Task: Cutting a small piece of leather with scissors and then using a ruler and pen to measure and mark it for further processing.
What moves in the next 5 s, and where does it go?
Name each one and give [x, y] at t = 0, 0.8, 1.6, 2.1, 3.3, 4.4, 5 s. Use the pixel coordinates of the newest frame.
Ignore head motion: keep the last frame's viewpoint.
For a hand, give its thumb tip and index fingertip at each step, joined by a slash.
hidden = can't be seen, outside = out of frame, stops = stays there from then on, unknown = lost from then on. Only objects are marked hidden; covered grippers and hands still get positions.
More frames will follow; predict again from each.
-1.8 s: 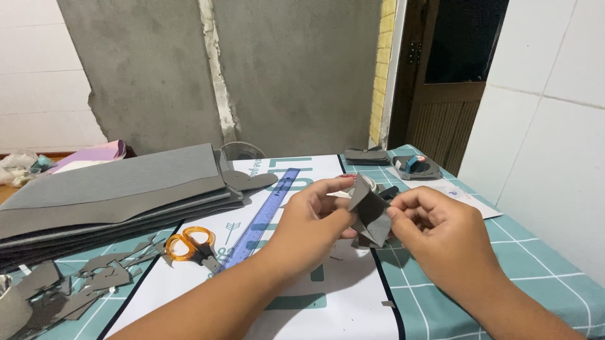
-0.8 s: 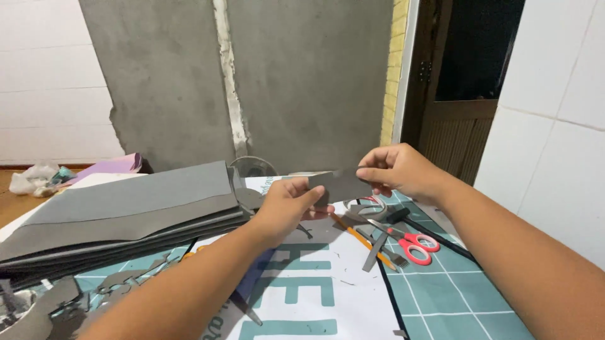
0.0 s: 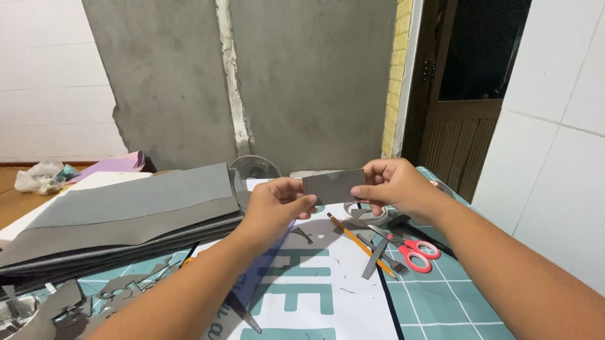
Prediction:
plain gray rectangular leather piece: [335, 186] [338, 198] [327, 220] [332, 233] [326, 224] [319, 186] hidden
scalloped patterned gray leather piece: [377, 179] [377, 179] [377, 179] [368, 178] [369, 177] [316, 170] [322, 201]
left hand: [314, 201]/[314, 194] [315, 206]/[321, 185] [318, 217]/[321, 205] [312, 216]/[307, 214] [304, 209]/[302, 207] [304, 178]/[306, 165] [305, 212]/[306, 207]
right hand: [356, 194]/[355, 189] [357, 186]/[352, 170] [385, 181]/[383, 163] [375, 178]/[378, 180] [384, 180]/[379, 180] [330, 189]/[327, 174] [346, 204]/[341, 199]

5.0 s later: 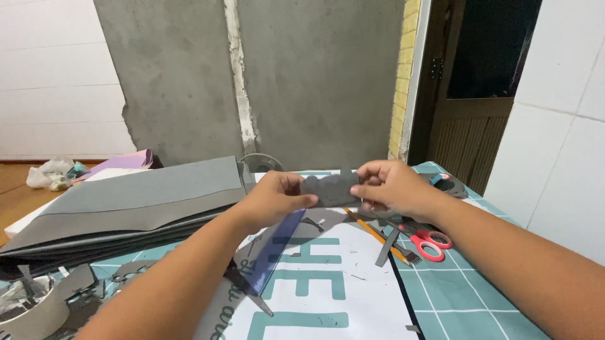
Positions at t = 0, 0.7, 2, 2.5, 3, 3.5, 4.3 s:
plain gray rectangular leather piece: hidden hidden hidden [335, 165] [325, 165] [326, 186] [336, 177]
scalloped patterned gray leather piece: [333, 190] [336, 218] [340, 173] [335, 163] [321, 166] [321, 184] [336, 172]
left hand: [315, 203]/[316, 198] [310, 234]/[318, 225] [313, 193]/[315, 184] [313, 172]/[299, 156] [329, 173]/[338, 160] [329, 182]/[345, 179] [324, 190]/[324, 178]
right hand: [356, 195]/[351, 190] [361, 216]/[354, 211] [366, 180]/[360, 172] [361, 173]/[360, 172] [342, 197]/[344, 192] [350, 187]/[344, 167] [363, 176]/[363, 169]

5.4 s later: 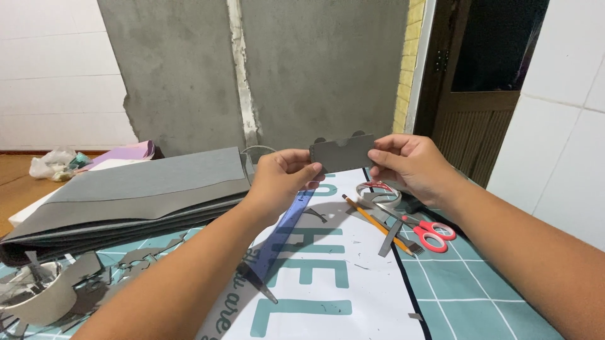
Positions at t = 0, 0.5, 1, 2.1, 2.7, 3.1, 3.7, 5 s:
plain gray rectangular leather piece: [343, 155] [339, 155] [336, 157] hidden hidden [349, 150] [343, 155] [344, 171]
scalloped patterned gray leather piece: [341, 149] [338, 150] [336, 151] [377, 171] [377, 171] [349, 145] [343, 149] [343, 167]
left hand: [320, 168]/[320, 159] [315, 167]/[316, 156] [311, 166]/[312, 159] [351, 193]/[358, 190] [352, 195]/[358, 191] [320, 163]/[319, 159] [315, 164]/[319, 164] [322, 183]/[326, 180]
right hand: [372, 154]/[368, 151] [368, 157]/[366, 155] [366, 163]/[362, 158] [376, 158]/[376, 141] [375, 158]/[372, 144] [377, 158]/[375, 155] [373, 166]/[370, 159] [371, 171]/[360, 165]

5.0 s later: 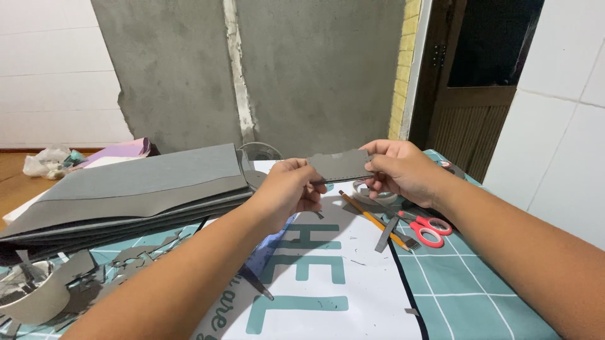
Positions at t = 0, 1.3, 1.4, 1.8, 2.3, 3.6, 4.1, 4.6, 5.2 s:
scalloped patterned gray leather piece: [339, 162] [338, 171] [342, 171] [337, 173] [336, 157] [336, 153] [336, 156] [334, 158] [343, 184]
left hand: [318, 179]/[322, 176] [338, 196]/[337, 167] [343, 200]/[334, 151] [327, 168]/[331, 170] [317, 162]/[322, 158] [320, 162]/[323, 159] [324, 160]/[326, 159] [316, 153]/[323, 156] [322, 183]/[324, 181]
right hand: [368, 167]/[356, 160] [358, 169]/[358, 167] [356, 169]/[358, 165] [357, 167]/[351, 164] [353, 164]/[350, 164] [353, 161]/[353, 151] [350, 167]/[352, 158] [352, 169]/[348, 158] [358, 180]/[349, 173]

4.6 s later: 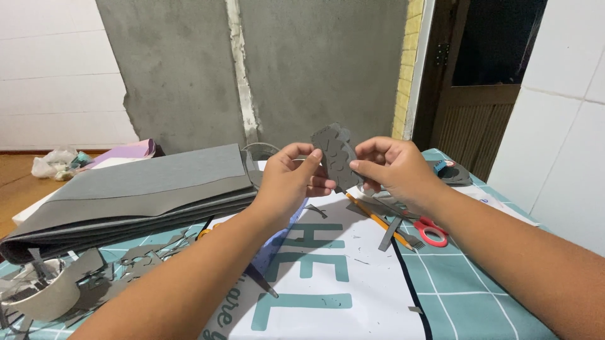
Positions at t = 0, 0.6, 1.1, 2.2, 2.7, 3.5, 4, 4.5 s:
scalloped patterned gray leather piece: [337, 158] [346, 184] [341, 206] [338, 207] [338, 207] [342, 189] [345, 201] [336, 204]
left hand: [319, 153]/[326, 156] [325, 183]/[327, 181] [318, 218]/[320, 214] [312, 219]/[318, 210] [311, 219]/[315, 210] [322, 200]/[331, 170] [329, 207]/[343, 192] [332, 202]/[326, 222]
right hand: [355, 169]/[351, 158] [361, 180]/[352, 173] [361, 205]/[353, 193] [368, 206]/[359, 201] [367, 212]/[359, 207] [370, 189]/[357, 166] [363, 190]/[347, 161] [361, 184]/[336, 178]

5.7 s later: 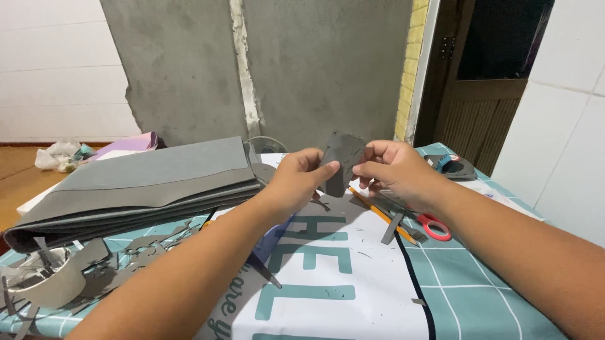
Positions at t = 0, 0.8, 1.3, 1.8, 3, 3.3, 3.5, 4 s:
scalloped patterned gray leather piece: [342, 163] [346, 158] [338, 161] [343, 162] [344, 157] [343, 155] stops
left hand: [336, 166]/[337, 175] [338, 177]/[336, 170] [315, 165]/[316, 161] [317, 169]/[315, 162] [323, 159]/[320, 153] [320, 156]/[319, 149] [320, 155]/[319, 147] [319, 162]/[318, 158]
right hand: [354, 172]/[357, 172] [360, 164]/[353, 155] [360, 168]/[354, 152] [363, 167]/[362, 159] [360, 164]/[362, 159] [358, 167]/[359, 162] [359, 168]/[359, 162] [368, 152]/[364, 151]

